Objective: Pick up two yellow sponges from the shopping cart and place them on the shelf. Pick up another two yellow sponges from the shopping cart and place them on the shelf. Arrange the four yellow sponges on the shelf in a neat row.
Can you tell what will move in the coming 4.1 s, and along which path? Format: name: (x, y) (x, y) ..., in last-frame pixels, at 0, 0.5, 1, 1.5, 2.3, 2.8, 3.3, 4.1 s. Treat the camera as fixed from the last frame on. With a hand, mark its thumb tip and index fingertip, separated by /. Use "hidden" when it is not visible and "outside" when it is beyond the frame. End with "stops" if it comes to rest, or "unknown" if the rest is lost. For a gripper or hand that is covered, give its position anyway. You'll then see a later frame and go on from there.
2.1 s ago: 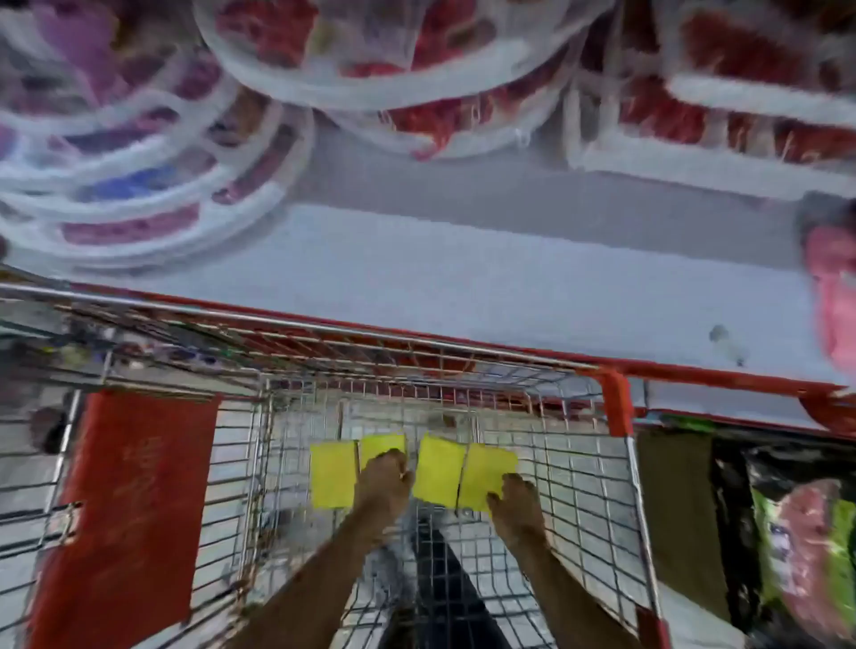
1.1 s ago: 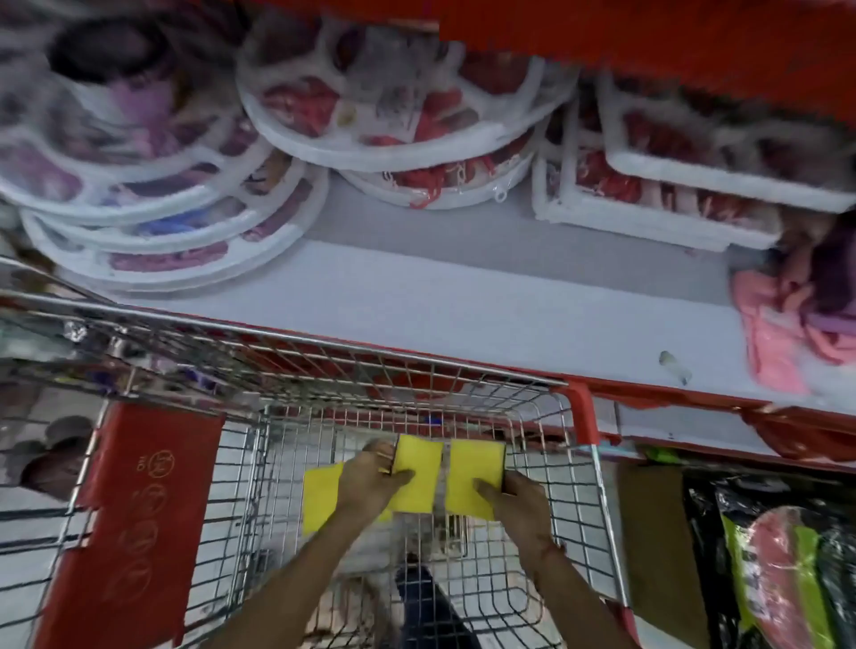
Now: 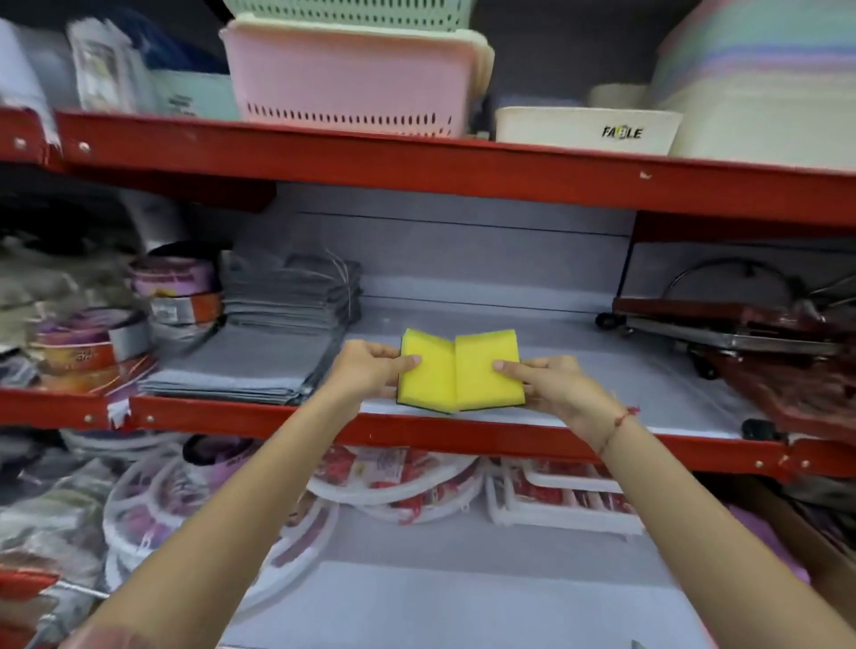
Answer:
yellow sponge: (428, 371) (420, 397) stops
yellow sponge: (488, 369) (479, 402) stops
yellow sponge: outside outside outside outside outside outside (429, 563) (537, 389)
yellow sponge: outside outside outside outside outside outside (518, 585) (593, 395)
left hand: (419, 361)/(406, 361) (410, 386)/(396, 391) (394, 496)/(399, 494) outside outside outside (420, 572)/(413, 555) (539, 385)/(511, 387)
right hand: (496, 369)/(500, 379) (482, 393)/(506, 386) (475, 526)/(470, 521) outside outside outside (536, 592)/(531, 577) (599, 388)/(608, 393)

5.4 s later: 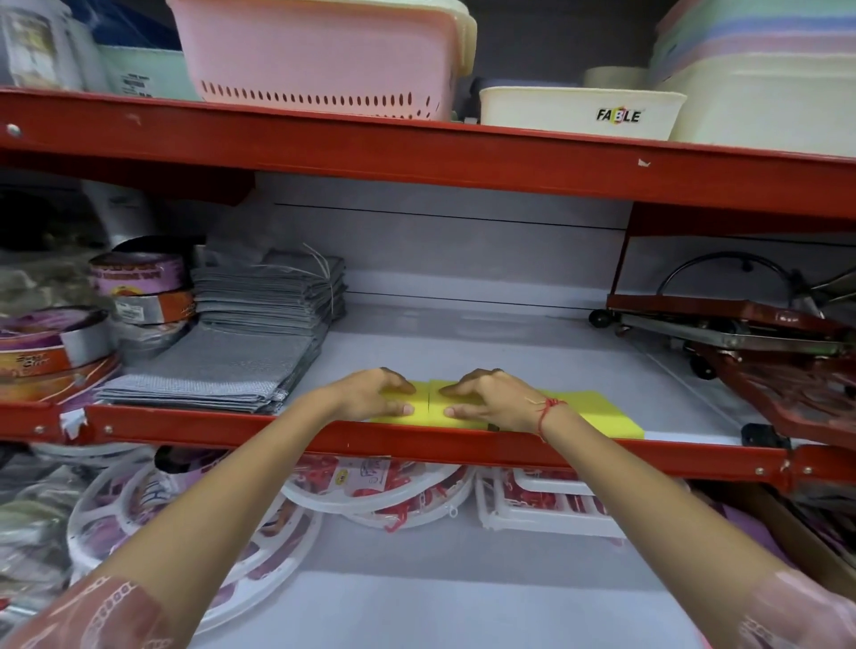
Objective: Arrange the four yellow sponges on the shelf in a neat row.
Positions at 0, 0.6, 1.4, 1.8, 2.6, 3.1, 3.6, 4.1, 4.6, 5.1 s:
yellow sponge: (455, 404) (454, 409) (454, 411) (459, 404) (459, 404) (459, 404) (459, 404) (470, 413) stops
yellow sponge: hidden (536, 407) (536, 407) (536, 407) (536, 413) (529, 412) (531, 413) (524, 412) (512, 411) (513, 412)
yellow sponge: (598, 415) (598, 415) (598, 415) (598, 415) (590, 416) (580, 415) (583, 416) (582, 418) (571, 414) (571, 415)
left hand: (414, 409)/(414, 387) (410, 415)/(409, 392) (413, 417)/(411, 394) (454, 397)/(442, 369) (539, 425)/(521, 396) (531, 425)/(513, 396) (534, 424)/(515, 396) (469, 411)/(457, 382) (448, 423)/(447, 396) (450, 422)/(445, 396)
right hand: (445, 413)/(446, 392) (450, 421)/(446, 399) (446, 421)/(443, 400) (564, 391)/(560, 378) (594, 420)/(584, 404) (584, 421)/(575, 406) (581, 419)/(572, 404) (549, 419)/(539, 395) (529, 427)/(521, 403) (528, 427)/(521, 406)

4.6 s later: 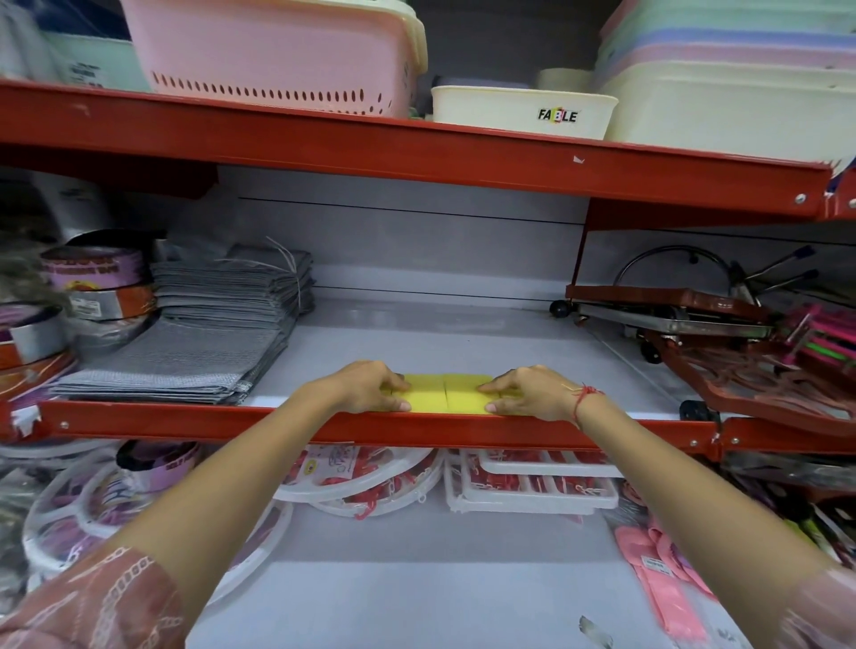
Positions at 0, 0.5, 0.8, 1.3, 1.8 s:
left hand: (410, 407)/(410, 383) (412, 406)/(409, 382) (422, 397)/(414, 375) (459, 399)/(453, 396) (462, 397)/(454, 396)
right hand: (486, 408)/(480, 387) (485, 409)/(481, 390) (513, 381)/(508, 375) (515, 397)/(504, 386) (514, 397)/(505, 388)

